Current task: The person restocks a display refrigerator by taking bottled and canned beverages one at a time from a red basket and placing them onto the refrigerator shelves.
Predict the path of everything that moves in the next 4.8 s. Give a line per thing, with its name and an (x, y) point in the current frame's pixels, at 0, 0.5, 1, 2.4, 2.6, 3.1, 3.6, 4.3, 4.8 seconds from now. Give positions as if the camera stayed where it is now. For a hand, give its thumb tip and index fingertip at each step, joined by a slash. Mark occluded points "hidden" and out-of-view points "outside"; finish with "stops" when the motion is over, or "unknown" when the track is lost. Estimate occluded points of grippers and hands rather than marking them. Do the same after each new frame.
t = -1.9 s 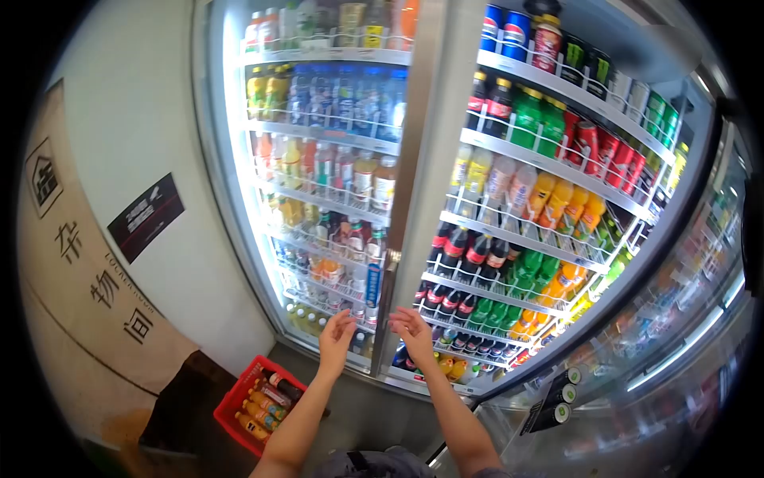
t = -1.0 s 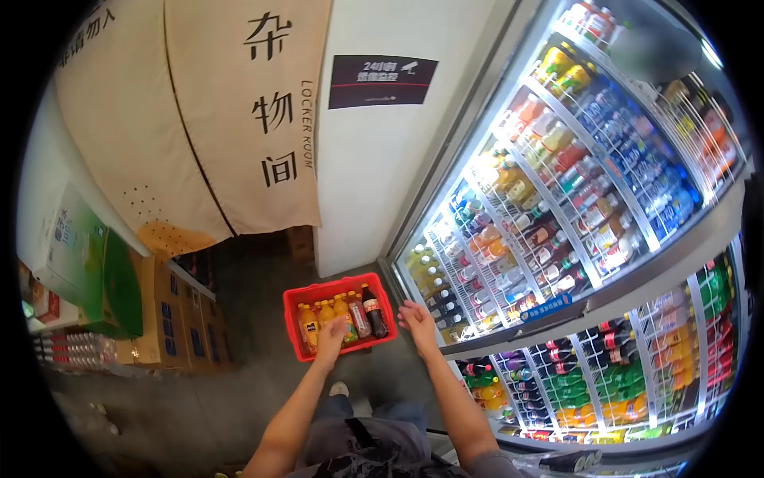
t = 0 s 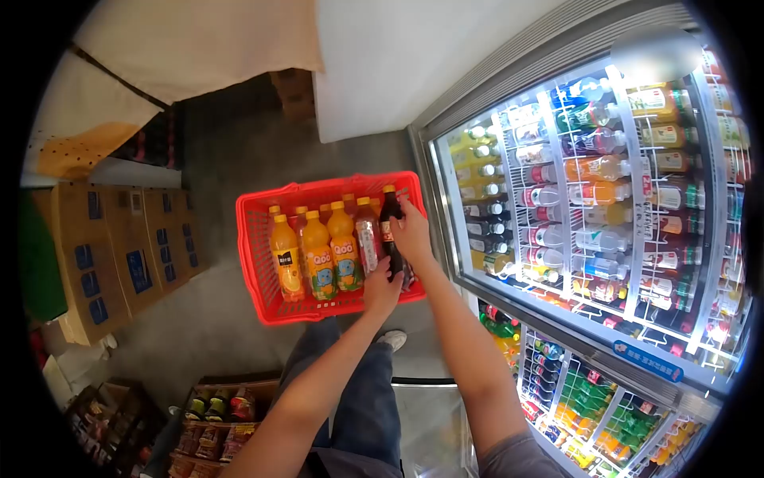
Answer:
cola bottle with yellow cap: (393, 235) (393, 247) (399, 253) (561, 444) (568, 457) (578, 465) (608, 456) (638, 426) (633, 416)
left hand: (401, 273)/(387, 258) (396, 275)/(386, 261) (393, 302)/(377, 276) outside/(569, 468) outside/(576, 477) outside outside/(612, 470) (633, 443)/(649, 430) (623, 439)/(640, 422)
right hand: (395, 218)/(402, 198) (381, 204)/(391, 195) (396, 240)/(408, 221) outside/(616, 474) outside outside outside (643, 461)/(646, 460) (646, 437)/(648, 438)

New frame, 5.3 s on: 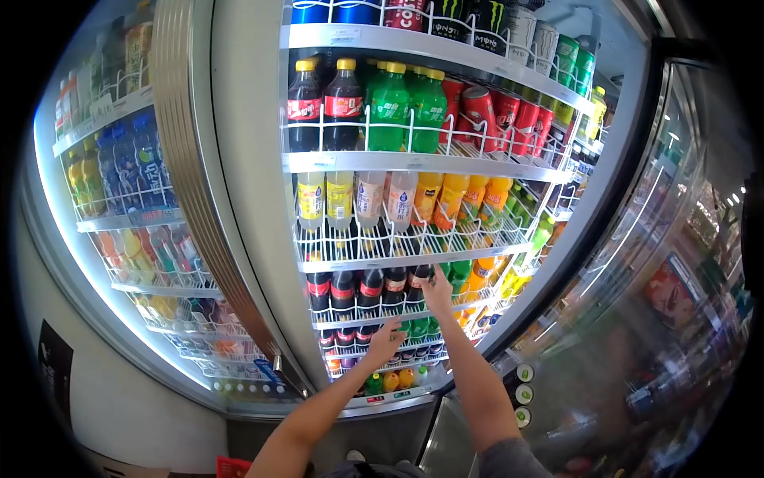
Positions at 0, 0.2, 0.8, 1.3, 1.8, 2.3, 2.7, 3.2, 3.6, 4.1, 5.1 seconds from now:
brown tea bottle with yellow cap: outside outside outside outside outside outside outside outside outside outside (388, 409)
left hand: (404, 336)/(398, 316) (394, 338)/(388, 320) (365, 400)/(361, 386) (317, 469)/(320, 460) outside outside outside outside outside outside (392, 430)/(377, 401)
right hand: (421, 280)/(434, 265) (418, 312)/(429, 296) (408, 382)/(406, 368) (385, 446)/(375, 439) (267, 462)/(261, 453) outside outside outside outside/(251, 477) outside (395, 417)/(401, 389)

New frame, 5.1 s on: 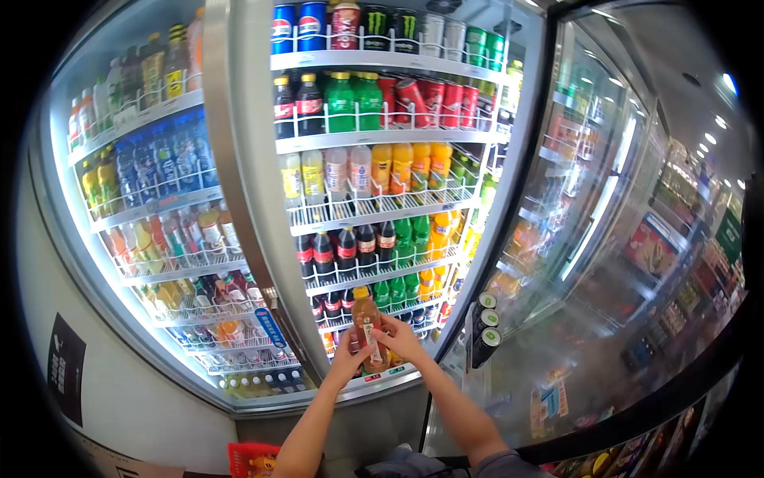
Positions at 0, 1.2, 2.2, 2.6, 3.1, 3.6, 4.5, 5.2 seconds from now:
brown tea bottle with yellow cap: (368, 331) (481, 195) (478, 160) (470, 163) (468, 167) stops
left hand: (373, 348)/(359, 327) (480, 207)/(468, 187) (475, 171)/(471, 155) (471, 175)/(461, 166) (466, 178)/(458, 162) (458, 192)/(454, 176) (377, 313)/(374, 300) (277, 364)/(281, 355)
right hand: (373, 333)/(376, 311) (489, 196)/(495, 180) (490, 157)/(488, 155) (479, 163)/(480, 161) (466, 179)/(479, 164) (465, 192)/(475, 179) (439, 272)/(432, 262) (349, 314)/(342, 307)

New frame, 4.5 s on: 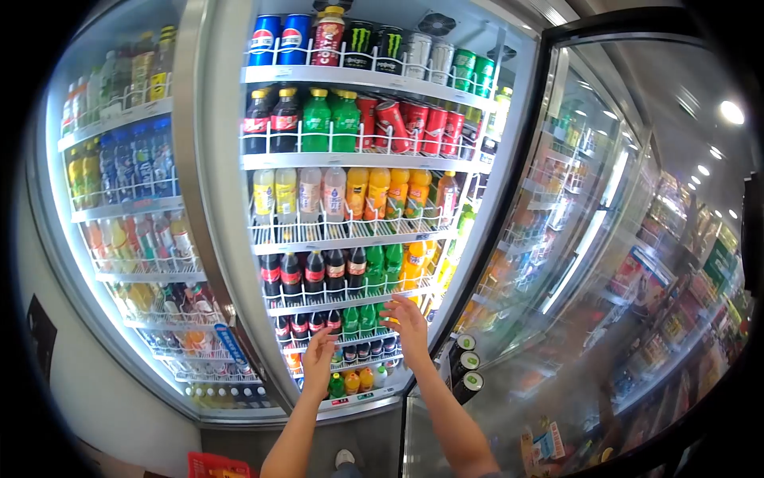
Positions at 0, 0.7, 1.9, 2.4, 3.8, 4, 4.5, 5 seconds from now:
orange Qoo juice bottle: hidden hidden outside outside (179, 453) (173, 426) (210, 351) (332, 286)
left hand: (332, 343)/(331, 330) (227, 383)/(233, 374) outside outside (182, 460)/(179, 455) (176, 435)/(172, 427) (208, 373)/(198, 349) (324, 308)/(319, 282)
right hand: (399, 307)/(394, 296) (302, 342)/(297, 334) (203, 477)/(203, 477) outside (187, 457)/(184, 445) (183, 433)/(179, 418) (218, 373)/(220, 342) (334, 308)/(346, 283)

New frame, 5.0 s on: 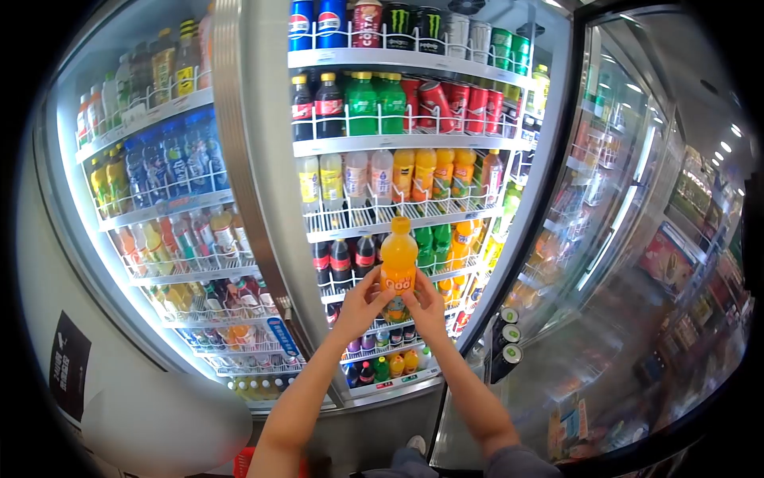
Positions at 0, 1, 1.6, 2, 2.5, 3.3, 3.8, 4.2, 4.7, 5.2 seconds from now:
orange Qoo juice bottle: (399, 270) (499, 185) (489, 172) (479, 175) stops
left hand: (392, 293)/(383, 267) (499, 197)/(492, 179) (489, 177)/(487, 165) (478, 182)/(471, 173) (472, 186)/(468, 173) (405, 242)/(401, 229) (252, 350)/(247, 336) (198, 445)/(192, 435) outside outside
right hand: (403, 293)/(411, 266) (507, 200)/(516, 184) (492, 182)/(501, 171) (483, 183)/(488, 176) (483, 193)/(489, 174) (446, 228)/(440, 220) (303, 318)/(291, 314) (210, 407)/(204, 407) outside outside

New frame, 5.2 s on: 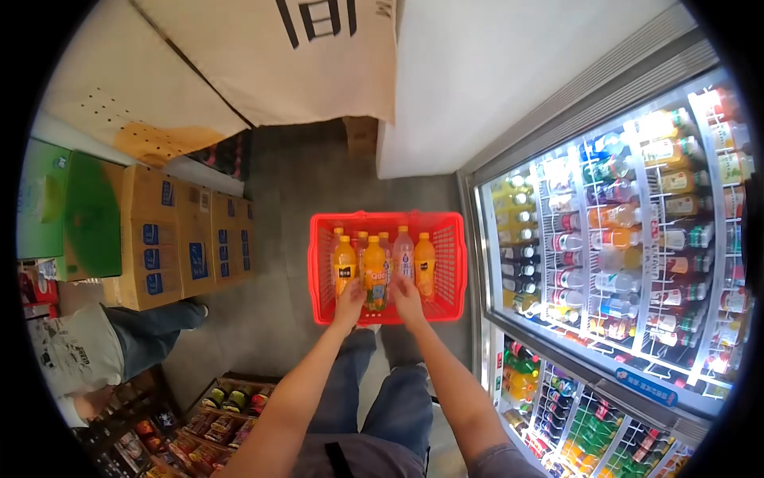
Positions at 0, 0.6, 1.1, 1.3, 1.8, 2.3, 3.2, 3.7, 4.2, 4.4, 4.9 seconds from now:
orange Qoo juice bottle: (375, 272) (377, 278) (475, 328) (579, 384) hidden hidden hidden hidden hidden hidden hidden
left hand: (364, 293)/(358, 279) (378, 295)/(370, 279) (456, 353)/(458, 312) (549, 405)/(561, 359) outside/(664, 460) unknown
right hand: (392, 284)/(393, 273) (383, 295)/(390, 284) (466, 355)/(494, 318) (556, 410)/(595, 369) unknown

